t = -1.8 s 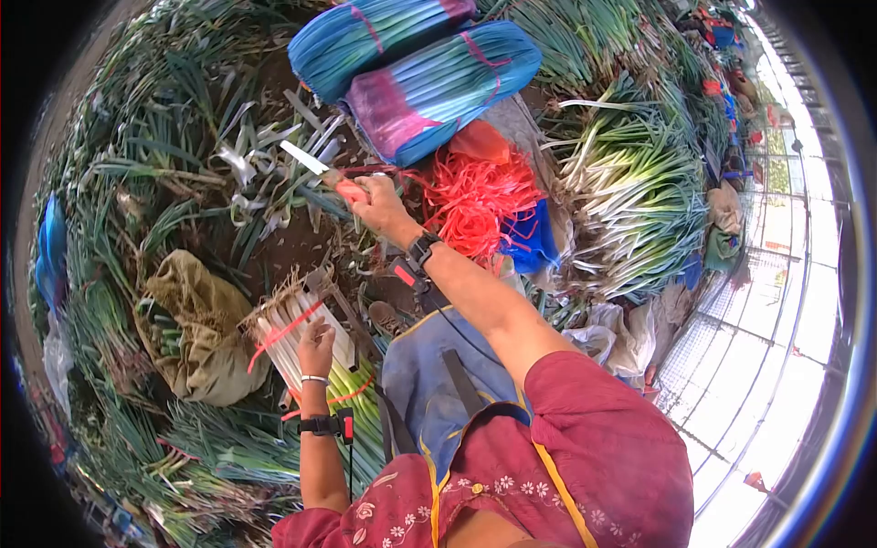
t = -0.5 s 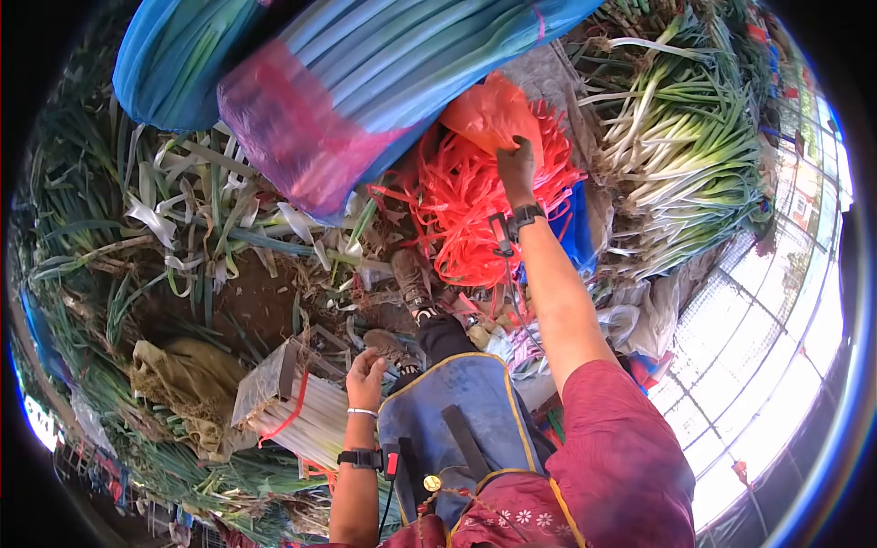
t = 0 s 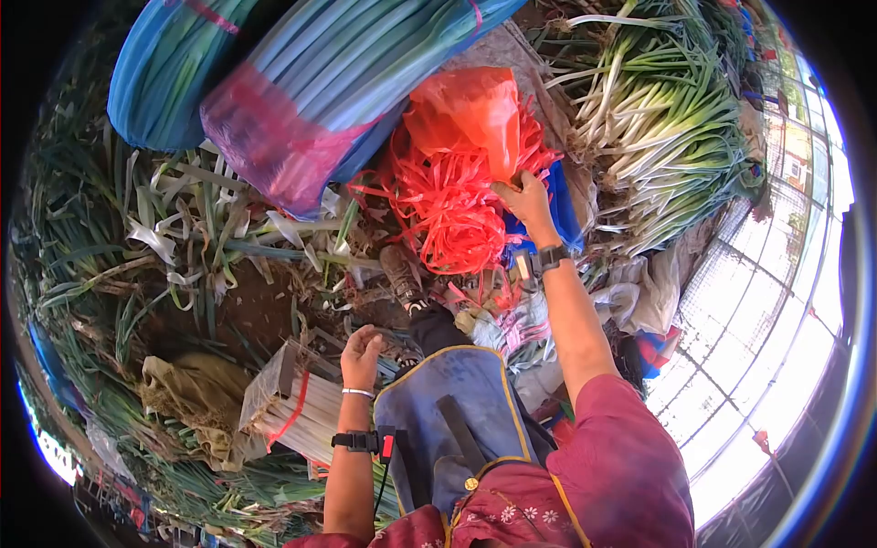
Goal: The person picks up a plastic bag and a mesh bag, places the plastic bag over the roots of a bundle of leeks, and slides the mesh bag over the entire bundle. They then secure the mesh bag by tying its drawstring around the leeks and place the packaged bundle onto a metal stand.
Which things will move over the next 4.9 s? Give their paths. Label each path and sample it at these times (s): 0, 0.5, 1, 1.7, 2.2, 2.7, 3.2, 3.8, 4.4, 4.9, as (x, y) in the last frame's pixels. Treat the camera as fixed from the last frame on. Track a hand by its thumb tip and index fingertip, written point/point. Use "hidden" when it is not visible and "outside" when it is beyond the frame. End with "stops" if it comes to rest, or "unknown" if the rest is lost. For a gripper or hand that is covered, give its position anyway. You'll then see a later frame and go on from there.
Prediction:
orange plastic bag: (480, 121) (436, 287) (404, 310) (433, 305) (437, 355) (479, 516) (526, 539) (604, 487) (631, 489) (585, 495)
blue mesh bag: (555, 208) (555, 208) (555, 208) (550, 219) (614, 259) (657, 353) (656, 383) (695, 437) (688, 468) (614, 453)
left hand: (377, 337)/(372, 327) (419, 343)/(407, 316) (349, 333)/(343, 329) (376, 327)/(368, 324) (376, 364)/(370, 363) (388, 445)/(379, 429) (454, 483)/(459, 471) (588, 435)/(598, 418) (652, 453)/(671, 423) (585, 449)/(585, 447)
right hand: (504, 178)/(516, 181) (413, 372)/(411, 362) (545, 240)/(547, 243) (573, 240)/(568, 241) (670, 308)/(666, 298) (699, 381)/(707, 373) (704, 387)/(703, 378) (740, 438)/(740, 431) (724, 524)/(721, 523) (622, 482)/(621, 478)

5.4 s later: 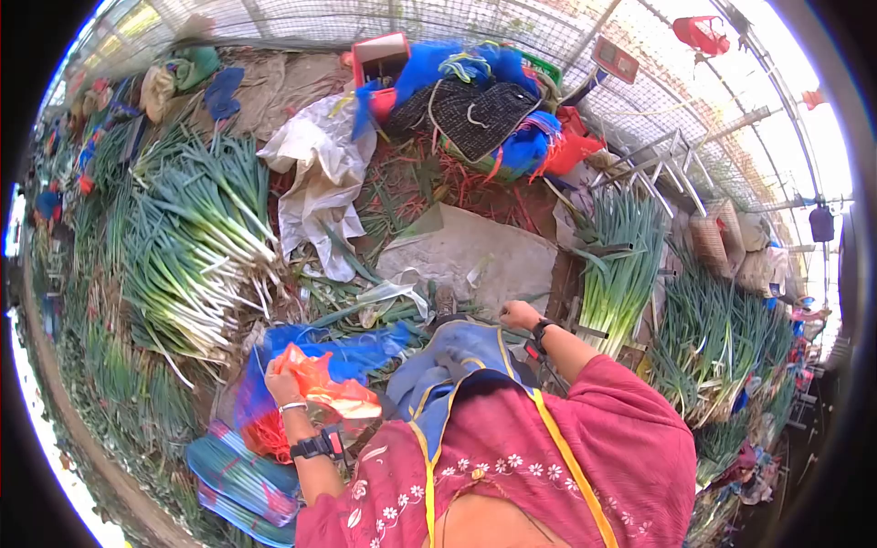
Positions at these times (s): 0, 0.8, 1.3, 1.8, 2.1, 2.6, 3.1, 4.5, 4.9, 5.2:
orange plastic bag: (322, 384) (327, 208) (327, 180) (363, 175) (358, 152) (356, 157) (402, 257) (429, 505) outside outside
blue mesh bag: (349, 353) (342, 200) (328, 183) (342, 200) (359, 181) (346, 181) (348, 247) (291, 407) (283, 501) (298, 516)
blue mesh bag with yellow drawstring: (363, 110) (363, 110) (363, 110) (363, 110) (367, 100) outside outside (252, 442) (259, 535) (288, 541)
left hand: (288, 358)/(287, 352) (304, 186)/(302, 181) (309, 169)/(307, 173) (345, 177)/(343, 181) (345, 155)/(342, 160) (333, 159)/(335, 166) (379, 292)/(374, 290) (420, 515)/(415, 516) outside outside
right hand: (502, 318)/(502, 315) (483, 150)/(483, 156) (411, 94)/(409, 99) (369, 80)/(369, 80) (372, 69)/(370, 69) outside outside (267, 472)/(269, 468) outside outside

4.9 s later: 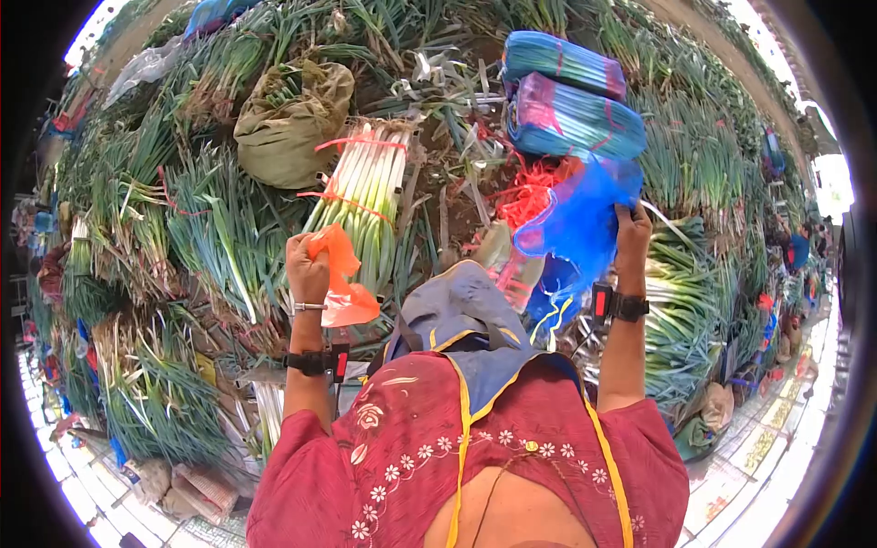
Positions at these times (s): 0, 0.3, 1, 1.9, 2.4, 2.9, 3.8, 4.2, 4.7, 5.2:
orange plastic bag: (343, 278) (338, 206) (288, 188) (294, 171) (295, 165) (296, 172) (298, 169) (298, 167) (297, 169) (331, 74)
blue mesh bag: (573, 222) (538, 159) (515, 123) (477, 134) stops
blue mesh bag with yellow drawstring: (617, 185) (549, 114) (527, 113) hidden hidden hidden hidden hidden hidden hidden
metal end plate with two arms: hidden hidden hidden (380, 137) (388, 155) (393, 166) (444, 74) (443, 35) (457, 54) (457, 54)
left hand: (325, 242)/(320, 233) (308, 180)/(298, 180) (263, 196)/(258, 191) (304, 186)/(312, 193) (297, 178)/(309, 188) (294, 179)/(302, 192) (292, 176)/(301, 190) (294, 179)/(300, 193) (303, 188)/(306, 196) (321, 81)/(317, 84)
right hand: (621, 199)/(614, 200) (558, 87)/(556, 93) (524, 93)/(527, 89) (386, 127)/(391, 135) (382, 139)/(392, 150) (381, 137)/(391, 153) (411, 56)/(411, 67) (418, 21)/(426, 33) (415, 63)/(420, 68) (345, 66)/(341, 76)

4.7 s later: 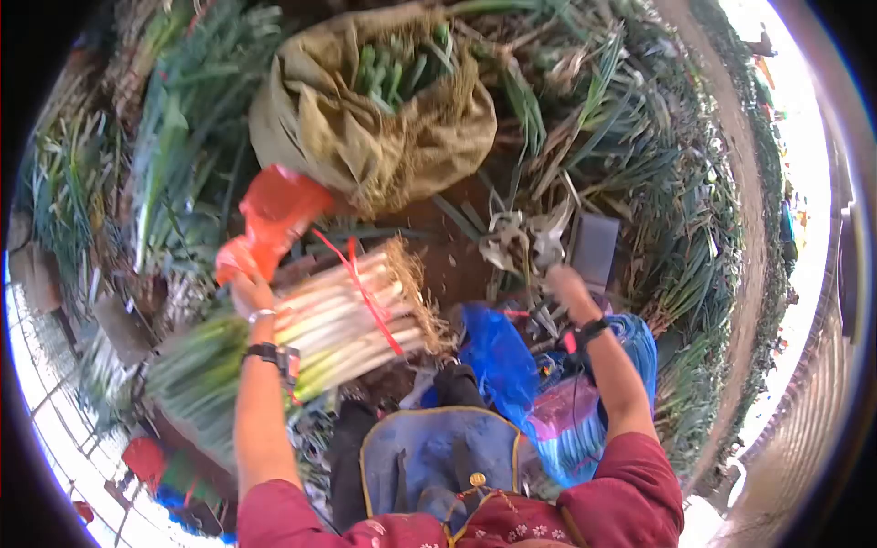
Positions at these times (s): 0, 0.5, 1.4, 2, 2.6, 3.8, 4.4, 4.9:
orange plastic bag: (274, 219) (355, 479) outside outside outside hidden outside outside
left hand: (252, 268)/(248, 277) (310, 504)/(310, 456) outside (103, 497)/(118, 501) (110, 507)/(110, 506) unknown
right hand: (549, 270)/(544, 273) (392, 512)/(381, 450) unknown

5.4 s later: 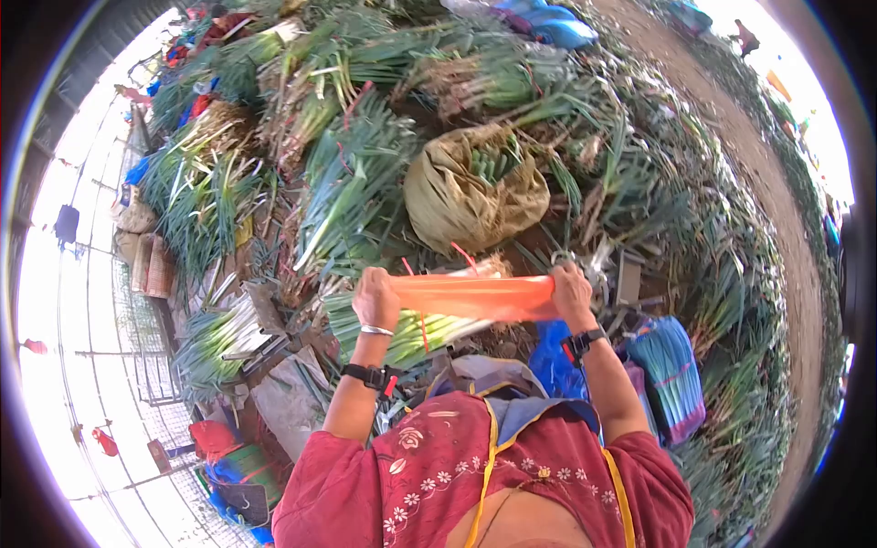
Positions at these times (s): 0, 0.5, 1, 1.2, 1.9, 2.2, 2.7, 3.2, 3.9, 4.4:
orange plastic bag: (473, 297) (521, 281) (549, 295) (538, 303) (550, 317) (557, 308) (545, 303) (541, 294) (525, 278) (499, 285)
left hand: (384, 283)/(384, 279) (437, 260)/(435, 259) (497, 250)/(497, 249) (495, 260)/(495, 260) (518, 295)/(529, 279) (539, 280)/(542, 269) (520, 259)/(523, 262) (513, 244)/(514, 246) (508, 234)/(510, 238) (479, 260)/(474, 262)
right hand: (556, 278)/(554, 275) (593, 298)/(593, 293) (591, 340)/(587, 336) (576, 346)/(570, 343) (576, 363)/(572, 356) (574, 359)/(571, 352) (563, 360)/(560, 355) (559, 342)/(560, 337) (541, 320)/(542, 312) (509, 323)/(510, 321)

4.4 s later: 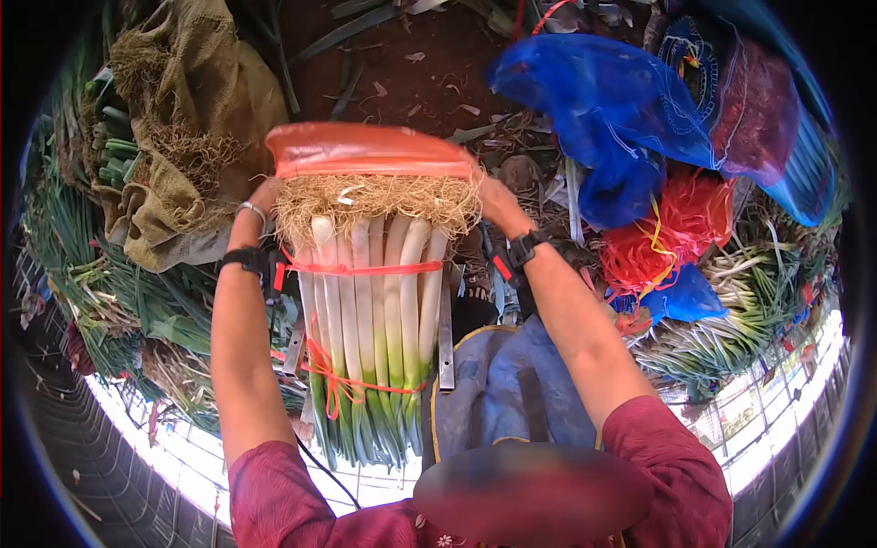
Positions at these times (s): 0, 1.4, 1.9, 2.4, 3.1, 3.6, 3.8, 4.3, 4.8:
orange plastic bag: (370, 151) (374, 193) (377, 215) (382, 218) (381, 215) stops
left hand: (298, 181)/(303, 182) (290, 222)/(285, 209) (285, 259)/(282, 237) (282, 262)/(282, 246) (284, 271)/(286, 259) (294, 280)/(297, 266) stops
right hand: (468, 178)/(464, 159) (468, 224)/(468, 221) (480, 248)/(485, 245) (464, 268)/(472, 260) (458, 274)/(461, 263) (469, 237)/(474, 208) (450, 208)/(456, 175) (486, 349)/(482, 345) (455, 233)/(448, 218)

